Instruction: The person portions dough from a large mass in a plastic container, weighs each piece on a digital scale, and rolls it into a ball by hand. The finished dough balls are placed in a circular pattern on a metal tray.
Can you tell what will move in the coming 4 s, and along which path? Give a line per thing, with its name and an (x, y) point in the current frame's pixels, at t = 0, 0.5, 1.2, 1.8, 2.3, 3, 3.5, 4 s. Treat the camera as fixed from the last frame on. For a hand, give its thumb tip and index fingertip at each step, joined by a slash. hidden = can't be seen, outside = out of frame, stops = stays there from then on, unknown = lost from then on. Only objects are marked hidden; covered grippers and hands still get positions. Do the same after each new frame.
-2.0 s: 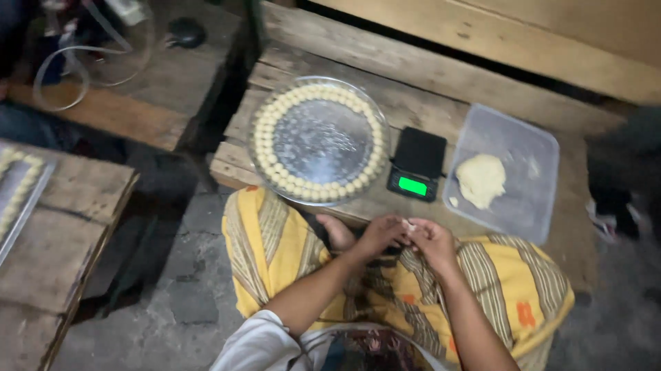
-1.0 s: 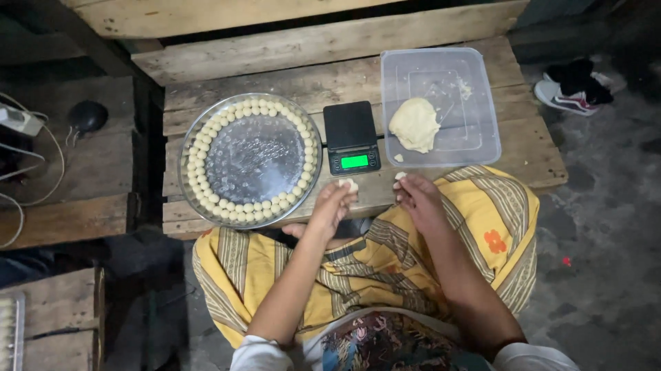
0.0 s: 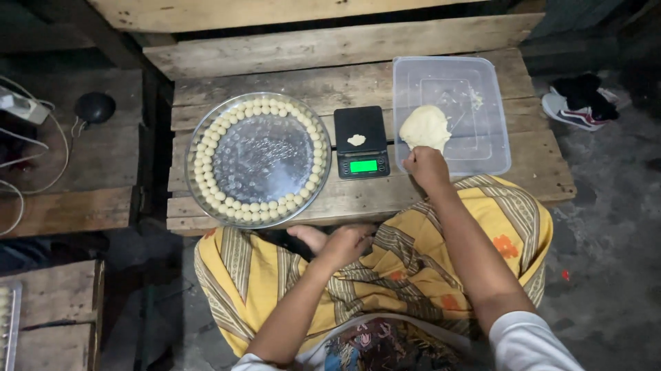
small dough piece: (356, 139) (356, 139) (348, 150) hidden hidden hidden hidden hidden
left hand: (373, 238)/(373, 235) (369, 238)/(369, 237) (369, 210)/(378, 213) (382, 227)/(395, 218) (343, 357)/(335, 274) (353, 263)/(385, 231) (341, 279)/(371, 225) (338, 233)/(356, 227)
right hand: (412, 160)/(413, 167) (399, 150)/(403, 151) (347, 155)/(348, 146) (378, 238)/(389, 200) (387, 295)/(395, 226) (366, 348)/(362, 277) (356, 283)/(364, 253) (345, 260)/(346, 224)

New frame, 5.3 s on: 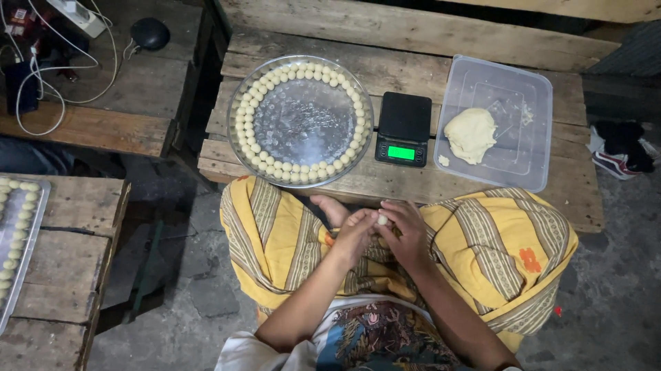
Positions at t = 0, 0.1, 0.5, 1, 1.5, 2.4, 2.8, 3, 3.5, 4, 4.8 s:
small dough piece: (381, 220) (381, 217) (374, 217) (371, 213) (322, 153) hidden hidden hidden hidden hidden hidden
small dough piece: (443, 161) (443, 161) (443, 161) (443, 161) (443, 161) (444, 159) (440, 151) (424, 128) (406, 129) stops
left hand: (378, 214)/(382, 213) (384, 217)/(384, 212) (387, 222)/(381, 213) (380, 217)/(375, 209) (328, 160)/(322, 153) (337, 159)/(331, 158) (339, 157)/(330, 152) (340, 155)/(331, 147) (340, 155)/(332, 144) (352, 158)/(339, 164) (384, 201)/(376, 203)
right hand: (376, 223)/(379, 213) (379, 219)/(380, 210) (376, 219)/(374, 211) (371, 219)/(372, 206) (376, 214)/(381, 199) (445, 160)/(451, 156) (440, 155)/(443, 151) (423, 134)/(428, 130) (451, 144)/(457, 134) (485, 147)/(504, 134) (484, 144)/(488, 147)

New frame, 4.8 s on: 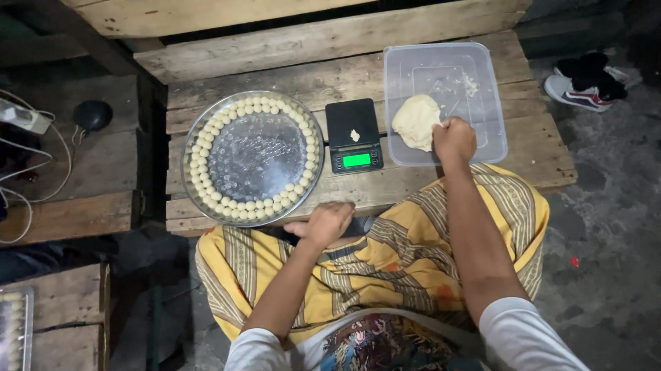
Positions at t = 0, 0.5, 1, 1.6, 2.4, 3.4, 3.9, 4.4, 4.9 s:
right hand: (435, 127)/(441, 129) (436, 118)/(436, 119) (357, 130)/(361, 135) (434, 123)/(444, 115) (430, 117)/(433, 117) (415, 111)/(422, 99) (429, 116)/(434, 107) (423, 118)/(428, 118) (392, 126)/(392, 125)

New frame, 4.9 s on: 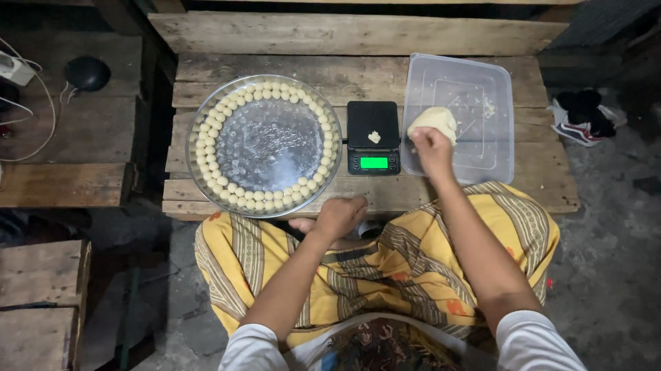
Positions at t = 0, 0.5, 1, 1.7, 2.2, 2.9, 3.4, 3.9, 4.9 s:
left hand: (365, 207)/(360, 208) (364, 207)/(359, 208) (363, 207)/(356, 209) (366, 147)/(360, 139) (373, 131)/(370, 131) (393, 246)/(397, 211) (380, 289)/(407, 235) (390, 272)/(420, 231) (379, 236)/(394, 220)
right hand: (415, 132)/(415, 131) (376, 129)/(389, 132) (458, 142)/(466, 137) (442, 140)/(459, 130) (449, 138)/(467, 126) (402, 276)/(413, 199) (425, 307)/(448, 237) (425, 334)/(441, 255) (401, 322)/(413, 250)

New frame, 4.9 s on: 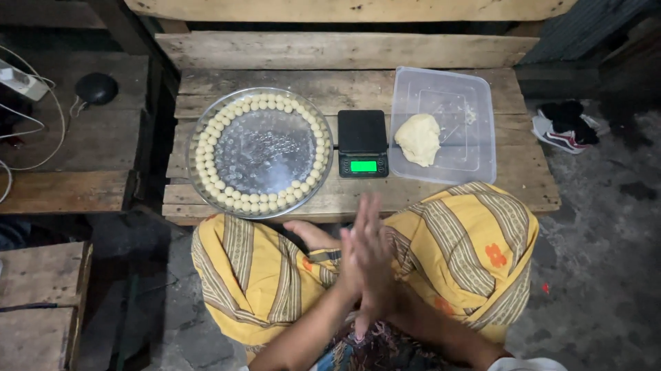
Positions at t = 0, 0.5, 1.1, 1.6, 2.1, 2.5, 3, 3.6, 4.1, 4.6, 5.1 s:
small dough piece: hidden (360, 240) (321, 200) (289, 168) (296, 179) hidden hidden hidden hidden hidden hidden
small dough piece: hidden hidden hidden hidden hidden hidden hidden hidden (451, 138) (396, 130) (365, 140)
left hand: (358, 220)/(371, 204) (343, 221)/(361, 223) (341, 214)/(334, 203) (301, 167)/(295, 167) (309, 174)/(307, 174) (336, 177)/(329, 161) (422, 165)/(428, 134) (439, 178)/(428, 136) (431, 178)/(426, 138) (384, 268)/(383, 244) (376, 250)/(374, 237)
right hand: (377, 295)/(385, 227) (418, 229)/(435, 188) (409, 207)/(421, 182) (395, 202)/(404, 182) (393, 201)/(404, 183) (456, 146)/(476, 132) (426, 131)/(438, 116) (431, 131)/(435, 125) (459, 145)/(463, 133) (405, 125)/(411, 114) (375, 133)/(380, 120)

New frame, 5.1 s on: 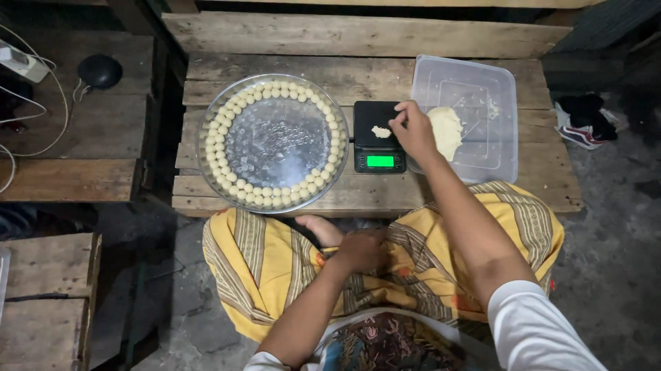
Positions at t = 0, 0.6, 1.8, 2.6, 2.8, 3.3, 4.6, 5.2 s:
small dough piece: (381, 132) (381, 132) (373, 216) (372, 129) stops
left hand: (390, 248)/(388, 234) (396, 262)/(381, 237) (379, 215)/(379, 210) (377, 133)/(377, 127) (376, 146)/(376, 130) (367, 197)/(371, 208) (362, 188)/(357, 198) (371, 196)/(376, 205)
right hand: (391, 124)/(398, 111) (438, 146)/(449, 131) (377, 224)/(379, 218) (421, 175)/(414, 175) (422, 175)/(415, 176) (369, 210)/(367, 201) (379, 128)/(379, 126) (371, 207)/(368, 190)

